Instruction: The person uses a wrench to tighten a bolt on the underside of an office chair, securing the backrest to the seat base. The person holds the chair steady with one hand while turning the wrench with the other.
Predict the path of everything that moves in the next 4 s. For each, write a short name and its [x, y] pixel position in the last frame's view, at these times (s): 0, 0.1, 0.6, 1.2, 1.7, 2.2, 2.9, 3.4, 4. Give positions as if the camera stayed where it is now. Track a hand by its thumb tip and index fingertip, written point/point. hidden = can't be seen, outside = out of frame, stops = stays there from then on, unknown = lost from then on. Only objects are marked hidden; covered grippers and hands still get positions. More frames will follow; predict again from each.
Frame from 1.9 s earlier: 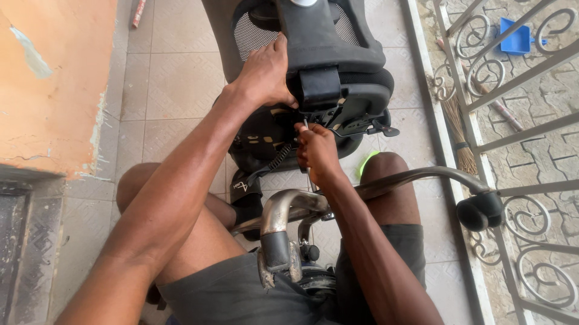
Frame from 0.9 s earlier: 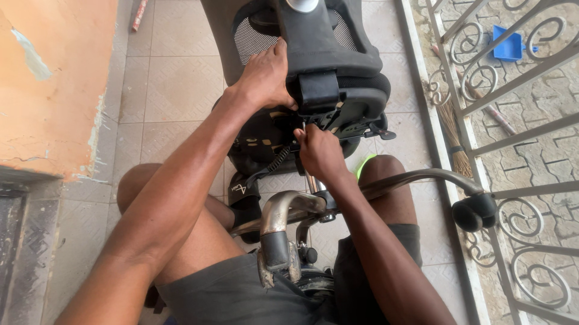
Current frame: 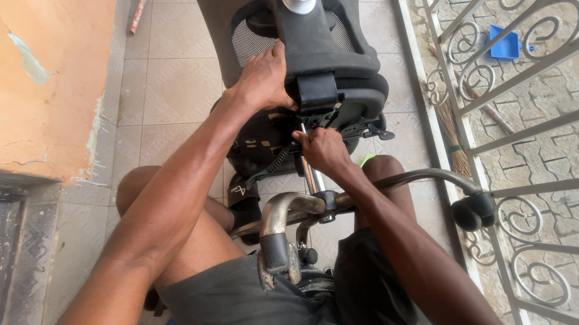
silver hex wrench: [304, 129] [303, 129] [303, 128] [312, 140] [313, 132] [313, 130] [313, 129] [314, 135] [314, 134]
left hand: [295, 113]/[276, 39] [295, 113]/[276, 39] [292, 112]/[276, 39] [294, 101]/[276, 35] [306, 48]/[273, 42] [306, 51]/[274, 46] [305, 53]/[274, 50] stops
right hand: [296, 131]/[317, 156] [297, 132]/[315, 158] [297, 131]/[313, 159] [309, 145]/[308, 161] [317, 136]/[314, 147] [314, 133]/[307, 139] [313, 133]/[307, 131] [300, 143]/[302, 147] [303, 147]/[330, 164]

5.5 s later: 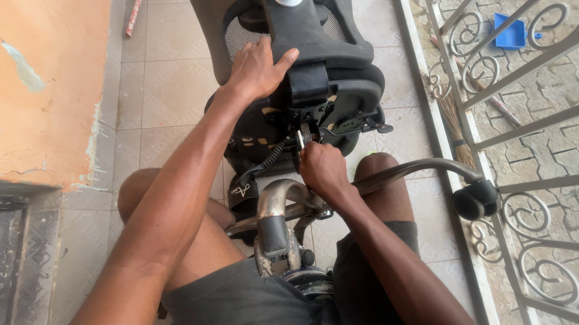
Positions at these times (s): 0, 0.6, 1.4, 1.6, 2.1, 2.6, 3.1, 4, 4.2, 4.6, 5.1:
silver hex wrench: [300, 140] [324, 119] [324, 120] [324, 120] [323, 118] [323, 114] [322, 117] [341, 67] [338, 68] [349, 82] [333, 118]
left hand: [295, 54]/[265, 48] [314, 83]/[313, 75] [308, 94]/[324, 81] [311, 96]/[320, 88] [292, 85]/[273, 87] [298, 71]/[296, 84] [300, 74]/[296, 91] [302, 64]/[294, 76] [304, 79]/[288, 99] [302, 115]/[284, 30] [305, 117]/[288, 27]
right hand: [305, 151]/[310, 158] [329, 122]/[329, 143] [324, 126]/[329, 142] [325, 127]/[331, 140] [319, 119]/[327, 133] [321, 112]/[323, 138] [323, 119]/[325, 135] [341, 51]/[335, 68] [336, 54]/[332, 73] [350, 75]/[341, 94] [335, 123]/[333, 119]

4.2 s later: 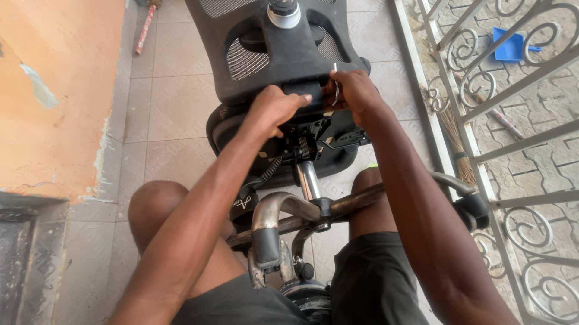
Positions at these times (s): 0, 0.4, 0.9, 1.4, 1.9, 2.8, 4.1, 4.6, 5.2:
silver hex wrench: [337, 84] [348, 96] [332, 132] [318, 143] [316, 143] [324, 136] [324, 140] [325, 141] [298, 167]
left hand: [304, 94]/[289, 113] [302, 128]/[284, 49] [305, 130]/[288, 45] [299, 33]/[272, 62] [299, 34]/[275, 66] [302, 38]/[277, 74] stops
right hand: [334, 71]/[331, 88] [349, 90]/[340, 108] [334, 136]/[332, 132] [318, 140]/[318, 140] [318, 144]/[318, 142] [330, 143]/[327, 140] [328, 145]/[329, 141] [333, 147]/[326, 142] [304, 171]/[298, 165]

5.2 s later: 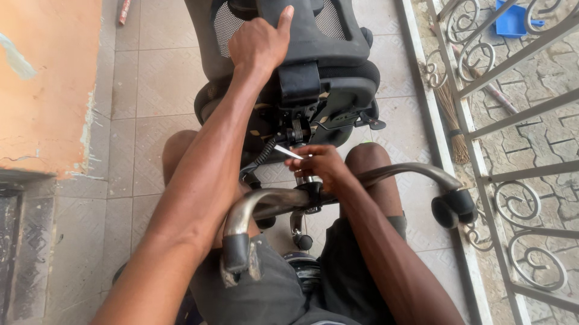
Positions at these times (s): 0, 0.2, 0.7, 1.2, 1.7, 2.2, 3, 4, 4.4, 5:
silver hex wrench: [289, 153] [263, 158] [253, 171] [248, 152] [250, 150] [293, 154] [308, 124] [315, 116] stops
right hand: [296, 158]/[290, 151] [278, 158]/[274, 166] [265, 176]/[265, 185] [236, 148]/[227, 154] [256, 151]/[254, 166] [306, 159]/[305, 164] [316, 128]/[310, 140] [318, 119]/[320, 135] [320, 120]/[324, 136] [318, 119]/[307, 124]

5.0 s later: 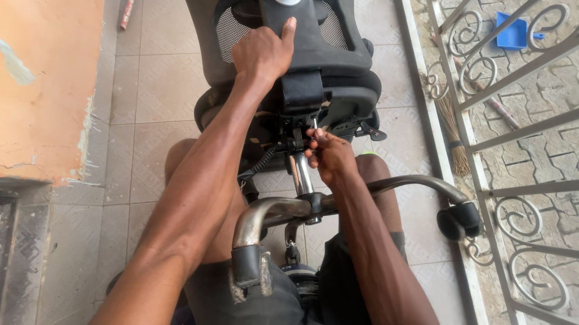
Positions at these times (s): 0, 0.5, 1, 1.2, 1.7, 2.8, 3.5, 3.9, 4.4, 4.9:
silver hex wrench: [316, 127] [316, 133] [316, 132] [316, 131] [317, 120] [316, 121] [313, 119] [314, 117] [289, 133] [284, 125]
right hand: [320, 129]/[308, 133] [299, 143]/[316, 148] [323, 138]/[313, 130] [320, 133]/[309, 132] [301, 132]/[314, 130] [318, 120]/[306, 129] [318, 119]/[318, 128] [318, 117]/[322, 126] [288, 138]/[282, 135] [285, 129]/[278, 135]

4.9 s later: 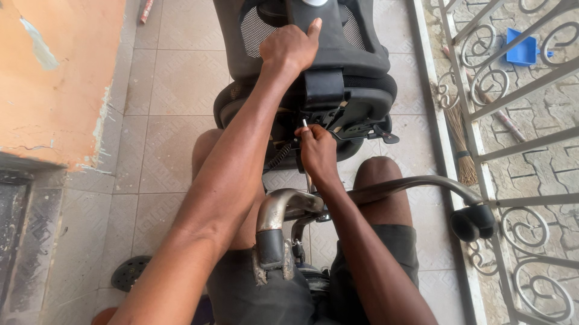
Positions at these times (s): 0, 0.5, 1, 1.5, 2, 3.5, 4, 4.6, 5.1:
silver hex wrench: [305, 125] [306, 126] [306, 127] [306, 131] [307, 134] hidden [306, 126] [326, 132] [319, 128]
right hand: [306, 128]/[297, 134] [310, 126]/[308, 127] [308, 130]/[297, 132] [295, 139]/[301, 146] [307, 132]/[300, 132] [309, 121]/[299, 130] [298, 129]/[296, 124] [323, 134]/[316, 132] [317, 128]/[309, 131]

